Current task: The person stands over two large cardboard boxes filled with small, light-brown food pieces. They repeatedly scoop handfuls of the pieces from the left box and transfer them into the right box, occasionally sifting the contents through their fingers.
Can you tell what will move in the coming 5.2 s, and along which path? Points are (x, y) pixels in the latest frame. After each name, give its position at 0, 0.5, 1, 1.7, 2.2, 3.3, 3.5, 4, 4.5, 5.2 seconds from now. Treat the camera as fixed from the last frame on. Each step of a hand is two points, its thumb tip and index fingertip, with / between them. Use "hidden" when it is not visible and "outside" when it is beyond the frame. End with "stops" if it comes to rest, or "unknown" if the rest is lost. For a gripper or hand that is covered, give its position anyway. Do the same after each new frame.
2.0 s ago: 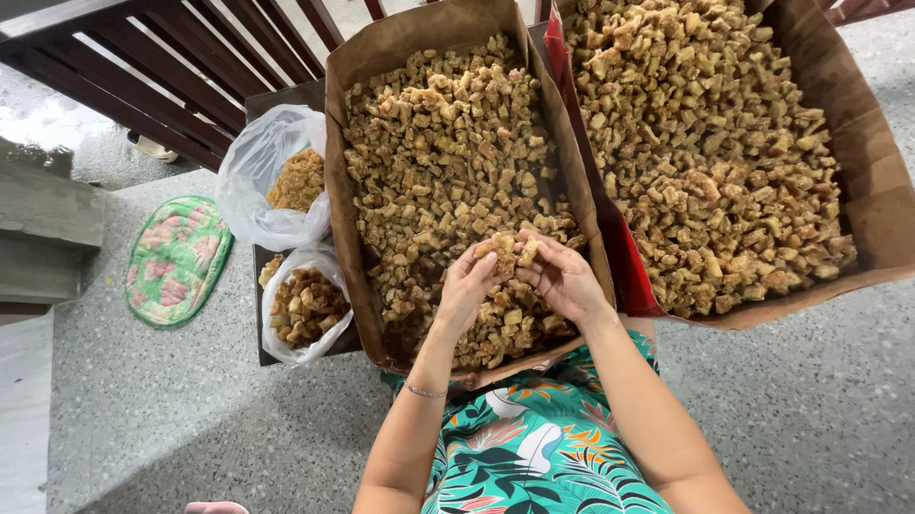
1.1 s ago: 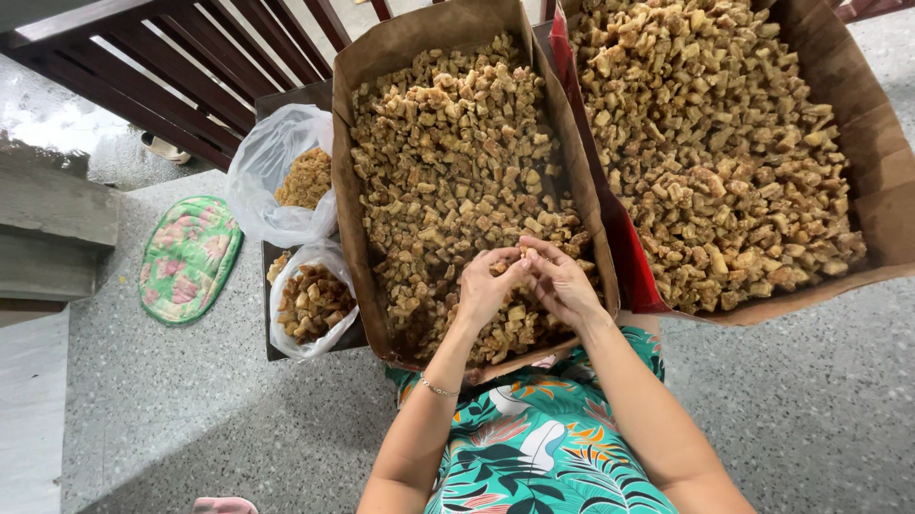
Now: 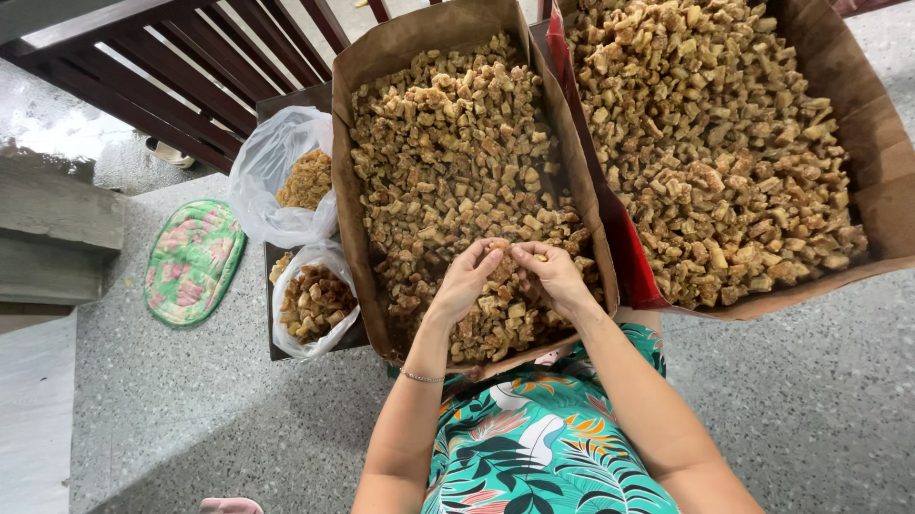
left hand: (499, 251)/(508, 244) (487, 244)/(500, 244) (493, 255)/(503, 237) (489, 263)/(495, 245) (481, 261)/(495, 242) (488, 255)/(500, 235) (489, 252)/(498, 235) (486, 253)/(498, 238) (501, 249)/(507, 231) (492, 246)/(500, 234)
right hand: (518, 251)/(511, 253) (532, 240)/(521, 237) (543, 235)/(529, 237) (511, 267)/(503, 246) (555, 241)/(544, 245) (543, 233)/(529, 252) (517, 251)/(502, 246) (519, 258)/(504, 251) (535, 234)/(506, 242) (518, 246)/(503, 242)

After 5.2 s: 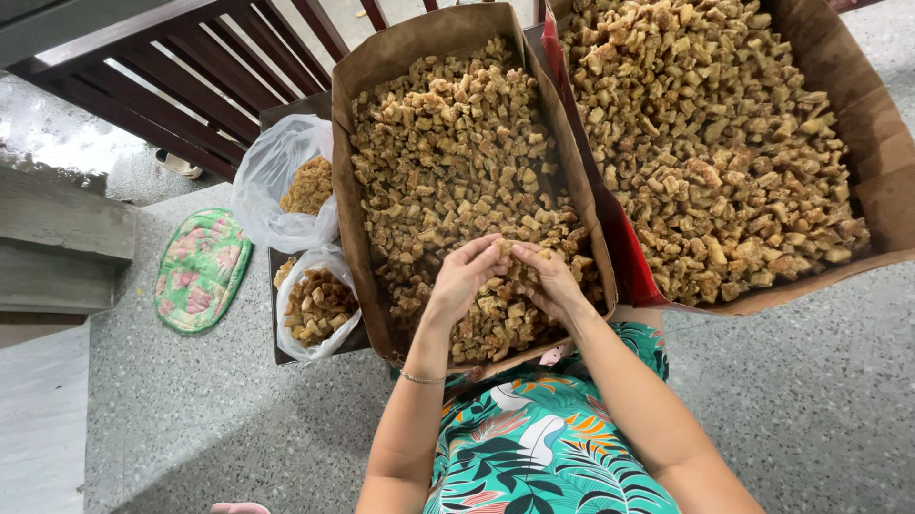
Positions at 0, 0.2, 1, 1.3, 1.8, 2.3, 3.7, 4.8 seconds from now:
handful of light-brown food pieces: (516, 264) (524, 264) (696, 165) hidden hidden hidden hidden hidden
left hand: (493, 247)/(502, 236) (477, 243)/(488, 230) (477, 273)/(477, 253) (533, 296)/(524, 251) (474, 247)/(473, 251) (507, 218)/(504, 229) (481, 292)/(480, 278) (500, 256)/(500, 239)
right hand: (519, 248)/(504, 244) (530, 244)/(516, 238) (758, 140)/(717, 154) (732, 133)/(714, 144) (557, 235)/(533, 226) (563, 227)/(522, 226) (563, 234)/(547, 238) (521, 249)/(509, 244)

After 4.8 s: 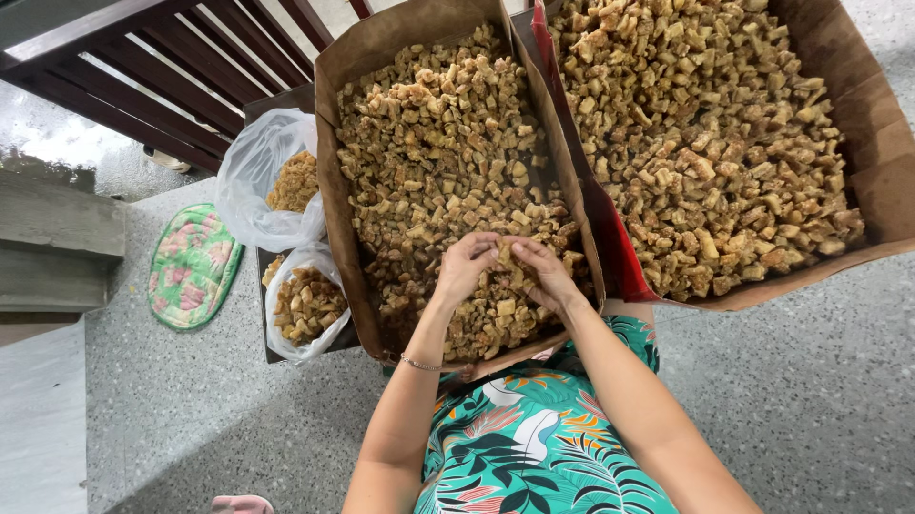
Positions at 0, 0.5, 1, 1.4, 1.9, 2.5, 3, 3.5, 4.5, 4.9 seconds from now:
handful of light-brown food pieces: (518, 258) (516, 258) (523, 269) (522, 264) (539, 256) (539, 253) (536, 253) (547, 244) (546, 252) (550, 253)
left hand: (495, 252)/(495, 235) (492, 244)/(494, 240) (504, 241)/(508, 230) (504, 243)/(515, 245) (498, 245)/(507, 225) (455, 265)/(461, 256) (493, 238)/(502, 222) (503, 283)/(504, 276) (540, 244)/(553, 228) (451, 249)/(452, 230)
right hand: (517, 245)/(504, 240) (515, 250)/(510, 241) (527, 244)/(508, 250) (537, 232)/(505, 237) (562, 223)/(533, 224) (567, 220)/(532, 213) (559, 219)/(526, 219) (579, 218)/(547, 205) (568, 220)/(531, 216) (571, 218)/(551, 231)

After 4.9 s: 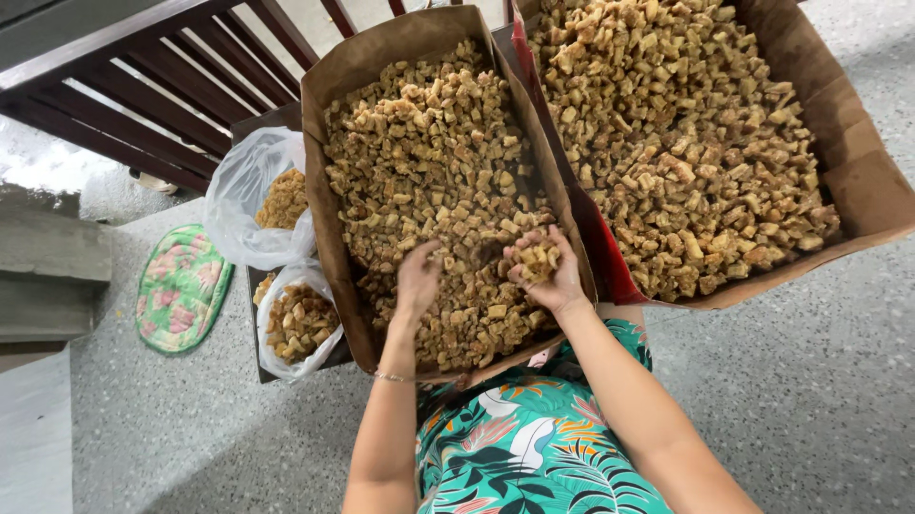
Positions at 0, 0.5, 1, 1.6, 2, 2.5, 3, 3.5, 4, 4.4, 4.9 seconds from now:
handful of light-brown food pieces: (536, 260) (663, 145) hidden hidden hidden hidden hidden hidden hidden hidden hidden
left hand: (440, 259)/(440, 240) (447, 274)/(417, 248) (446, 280)/(436, 257) (517, 272)/(510, 246) (488, 263)/(495, 247) (432, 238)/(434, 215) (489, 274)/(467, 260) (473, 278)/(473, 268) (489, 232)/(501, 231) (485, 230)/(502, 226) (498, 304)/(493, 277)
right hand: (555, 225)/(536, 238) (727, 97)/(676, 109) (535, 226)/(518, 228) (526, 240)/(494, 248) (537, 235)/(496, 246) (558, 228)/(497, 233) (541, 234)/(517, 231) (546, 231)/(509, 228) (539, 231)/(497, 233) (534, 233)/(500, 238) (556, 227)/(519, 220)

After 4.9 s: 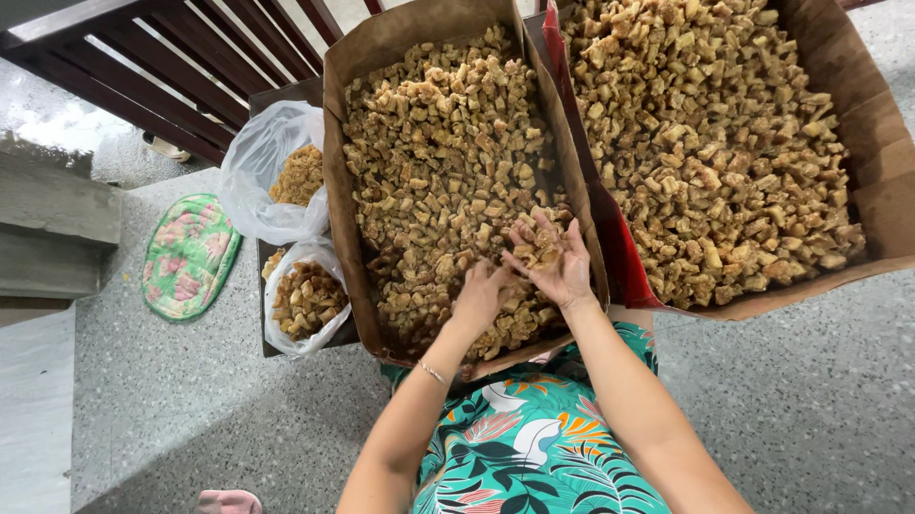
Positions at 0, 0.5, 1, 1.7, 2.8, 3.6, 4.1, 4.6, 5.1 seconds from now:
handful of light-brown food pieces: (539, 247) (528, 256) (536, 245) (526, 253) (548, 245) (534, 252) (532, 250) (536, 247) (519, 258)
left hand: (509, 295)/(505, 267) (516, 247)/(520, 229) (527, 271)/(527, 261) (502, 239)/(513, 235) (450, 240)/(456, 213) (457, 244)/(457, 244) (513, 221)/(527, 228) (496, 239)/(500, 212) (511, 228)/(505, 223)
right hand: (575, 222)/(537, 212) (559, 223)/(518, 224) (564, 225)/(527, 221) (544, 233)/(520, 232) (566, 222)/(542, 213) (558, 224)/(521, 218) (555, 225)/(518, 222) (559, 226)/(527, 217) (536, 234)/(509, 231)

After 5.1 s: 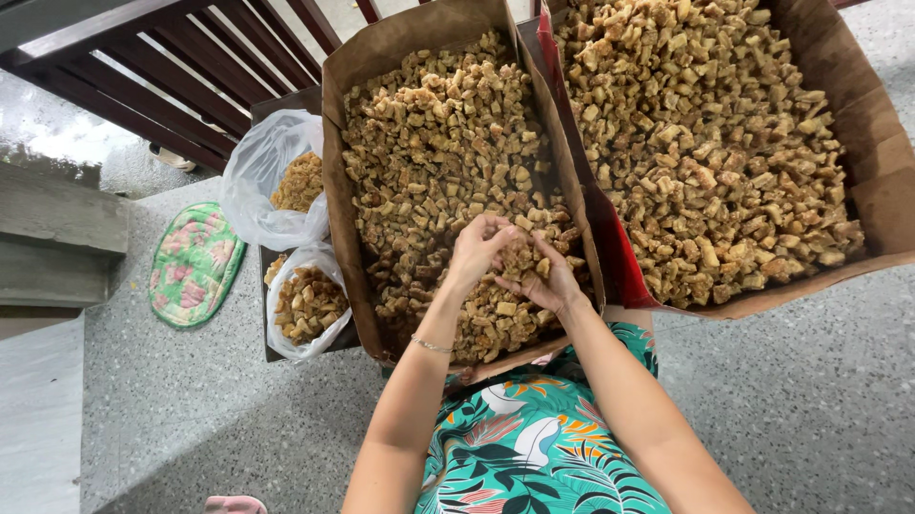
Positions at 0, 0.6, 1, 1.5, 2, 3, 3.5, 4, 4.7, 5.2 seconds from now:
handful of light-brown food pieces: (520, 260) (532, 256) (540, 254) (531, 261) (536, 263) (659, 151) hidden hidden hidden hidden
left hand: (511, 230)/(506, 225) (531, 222)/(528, 216) (527, 243)/(523, 227) (518, 249)/(524, 226) (529, 246)/(528, 226) (411, 259)/(380, 240) (438, 263)/(427, 243) (485, 296)/(469, 271) (513, 235)/(524, 221) (497, 261)/(529, 212)
right hand: (537, 235)/(510, 232) (547, 235)/(525, 229) (554, 233)/(535, 227) (546, 236)/(529, 233) (543, 233)/(525, 237) (708, 102)/(672, 119) (544, 226)/(527, 228) (547, 236)/(527, 231) (553, 226)/(515, 229) (549, 232)/(514, 230)

